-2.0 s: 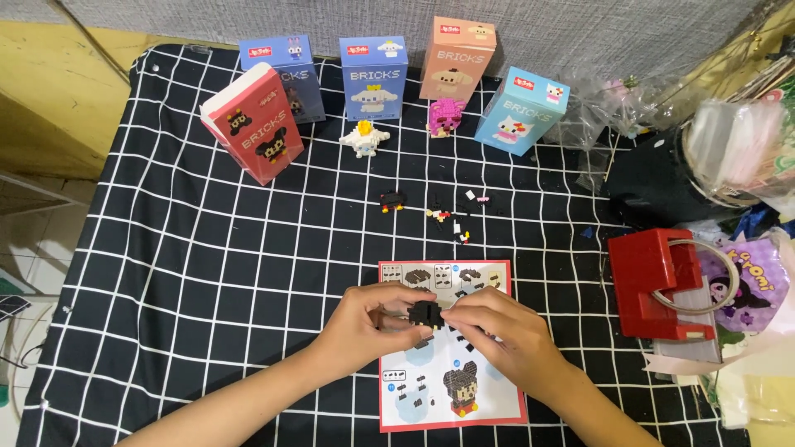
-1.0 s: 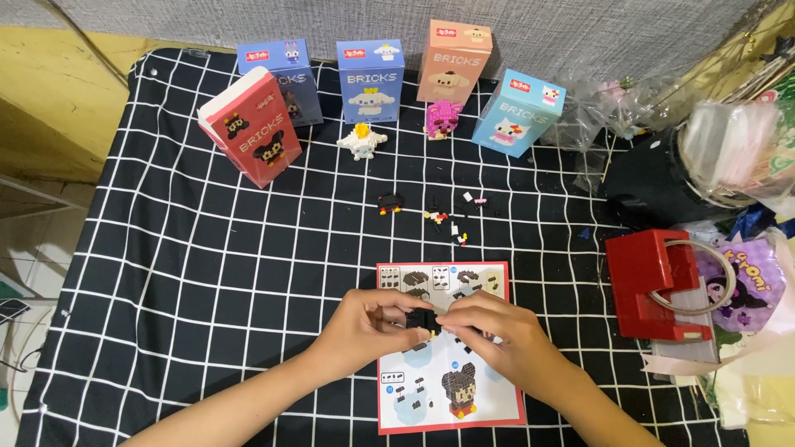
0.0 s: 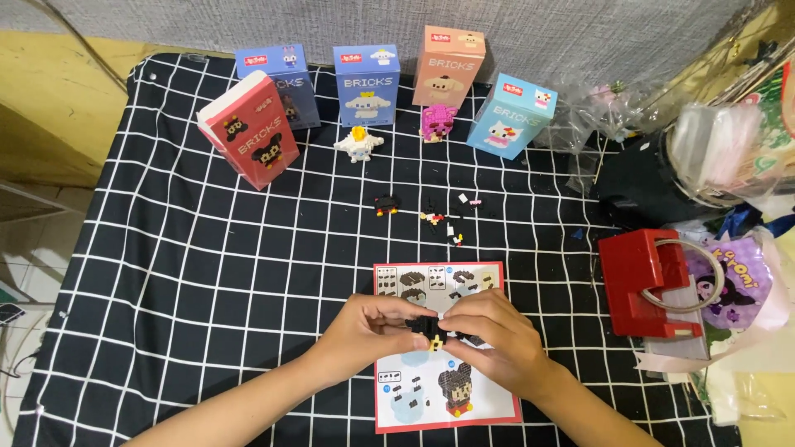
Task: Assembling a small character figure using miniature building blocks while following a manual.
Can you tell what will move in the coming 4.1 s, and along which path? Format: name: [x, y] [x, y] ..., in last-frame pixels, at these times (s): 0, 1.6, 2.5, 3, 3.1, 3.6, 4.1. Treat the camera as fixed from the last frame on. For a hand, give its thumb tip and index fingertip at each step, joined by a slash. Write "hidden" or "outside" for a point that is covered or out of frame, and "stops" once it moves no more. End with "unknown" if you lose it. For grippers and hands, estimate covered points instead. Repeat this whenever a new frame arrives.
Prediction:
black brick figure head: [427, 329] [442, 281] [407, 268] [398, 263] [397, 262] [402, 268] [416, 292]
left hand: [427, 344]/[437, 316] [440, 305]/[442, 263] [415, 291]/[405, 250] [401, 281]/[399, 256] [400, 279]/[397, 246] [404, 285]/[409, 251] [415, 316]/[423, 281]
right hand: [439, 341]/[444, 325] [456, 296]/[456, 277] [580, 394]/[575, 387] [547, 404]/[544, 302] [530, 366]/[518, 260] [492, 272]/[483, 264] [490, 272]/[482, 263]

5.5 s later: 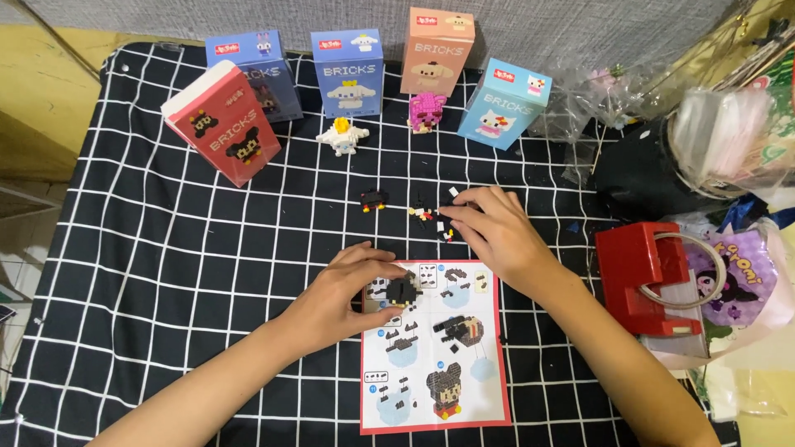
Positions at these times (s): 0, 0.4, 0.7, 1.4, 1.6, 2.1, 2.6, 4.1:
black brick figure head: [400, 291] [401, 291] [402, 292] [403, 298] [404, 298] [404, 300] [404, 300] [381, 255]
small black brick: hidden hidden hidden [475, 323] [479, 326] [490, 325] [501, 289] [502, 293]
left hand: [398, 315]/[402, 275] [399, 314]/[402, 276] [399, 318]/[405, 280] [401, 320]/[403, 285] [401, 321]/[403, 285] [400, 320]/[404, 287] [398, 322]/[406, 290] [378, 276]/[381, 243]
right hand: [455, 226]/[447, 220] [473, 326]/[469, 327] [467, 338]/[469, 342] [478, 334]/[486, 332] [483, 334]/[488, 331] [500, 332]/[508, 335] [501, 300]/[498, 300] [504, 300]/[498, 303]

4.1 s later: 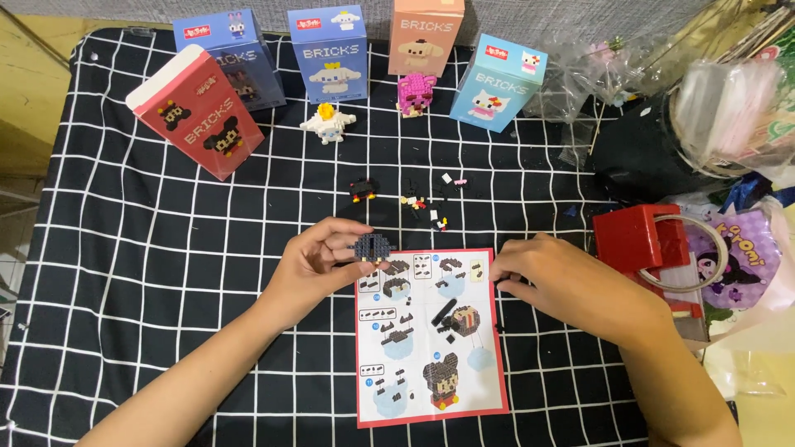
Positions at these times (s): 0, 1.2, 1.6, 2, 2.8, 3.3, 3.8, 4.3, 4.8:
small black brick: [497, 282] [484, 308] stops
right hand: [499, 290]/[494, 292] [489, 317]/[498, 319] [487, 318]/[493, 319] stops

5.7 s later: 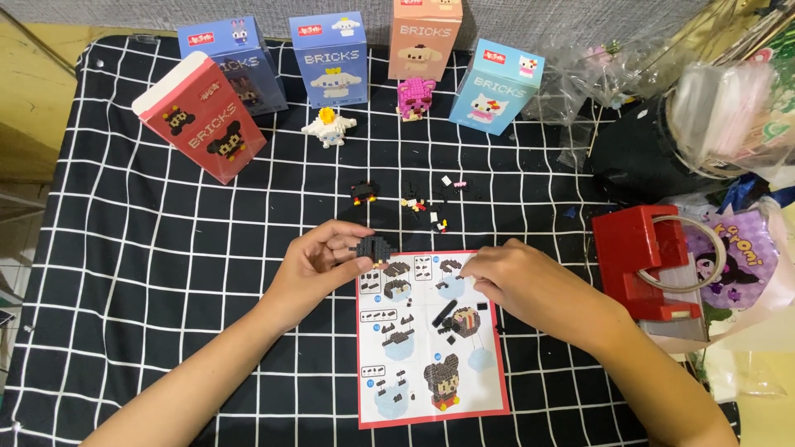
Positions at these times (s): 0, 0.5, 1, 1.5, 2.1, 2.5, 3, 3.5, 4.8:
right hand: [476, 286]/[491, 295] [479, 285]/[494, 293] [470, 279]/[474, 286] [465, 253]/[460, 246] [468, 319]/[469, 326] [465, 324]/[469, 331] [498, 304]/[492, 296] [481, 304]/[476, 304] [489, 317]/[488, 316]

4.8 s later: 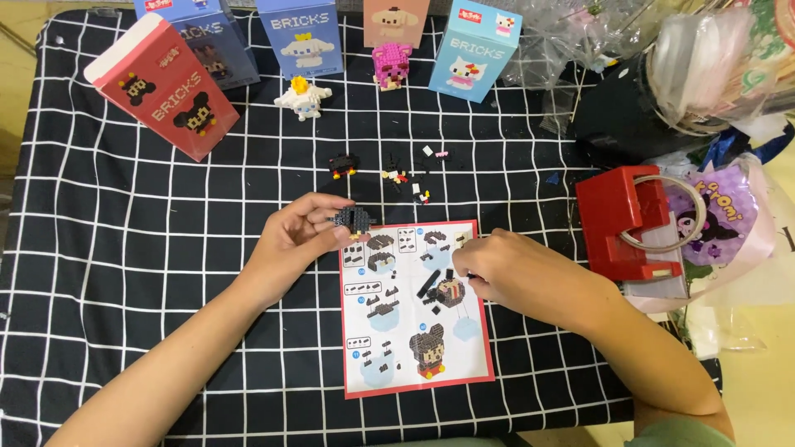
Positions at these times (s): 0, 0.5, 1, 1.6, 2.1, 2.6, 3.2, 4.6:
small black brick: [471, 276] [464, 279] [464, 279] [457, 277] [450, 280] [452, 279] [452, 279] [462, 271]
right hand: [474, 286]/[473, 284] [481, 278]/[484, 280] [474, 282]/[464, 274] [466, 283]/[452, 274] [459, 288]/[455, 285] [475, 278]/[450, 247] [482, 280]/[457, 249] [467, 279]/[460, 279]

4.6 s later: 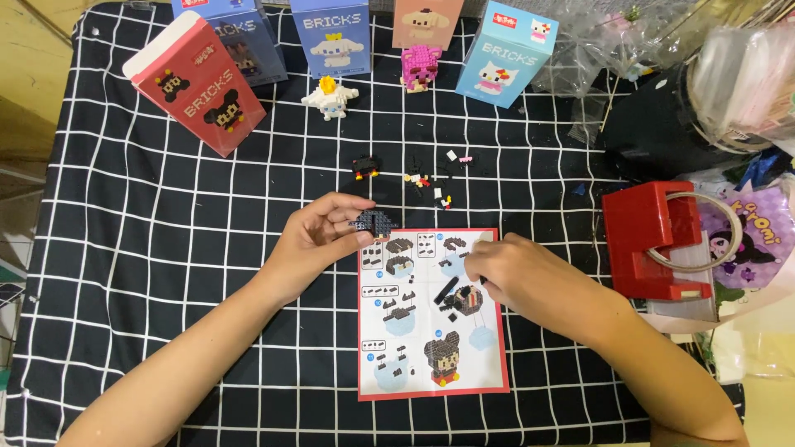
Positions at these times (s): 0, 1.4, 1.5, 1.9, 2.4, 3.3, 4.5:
small black brick: [482, 279] [481, 279] [481, 279] [487, 276] [491, 274] [475, 234] [470, 232]
right hand: [487, 288]/[479, 288] [490, 283]/[490, 278] [487, 286]/[487, 278] [487, 291]/[487, 280] [495, 287]/[494, 282] [483, 240]/[470, 229] [480, 240]/[463, 223]

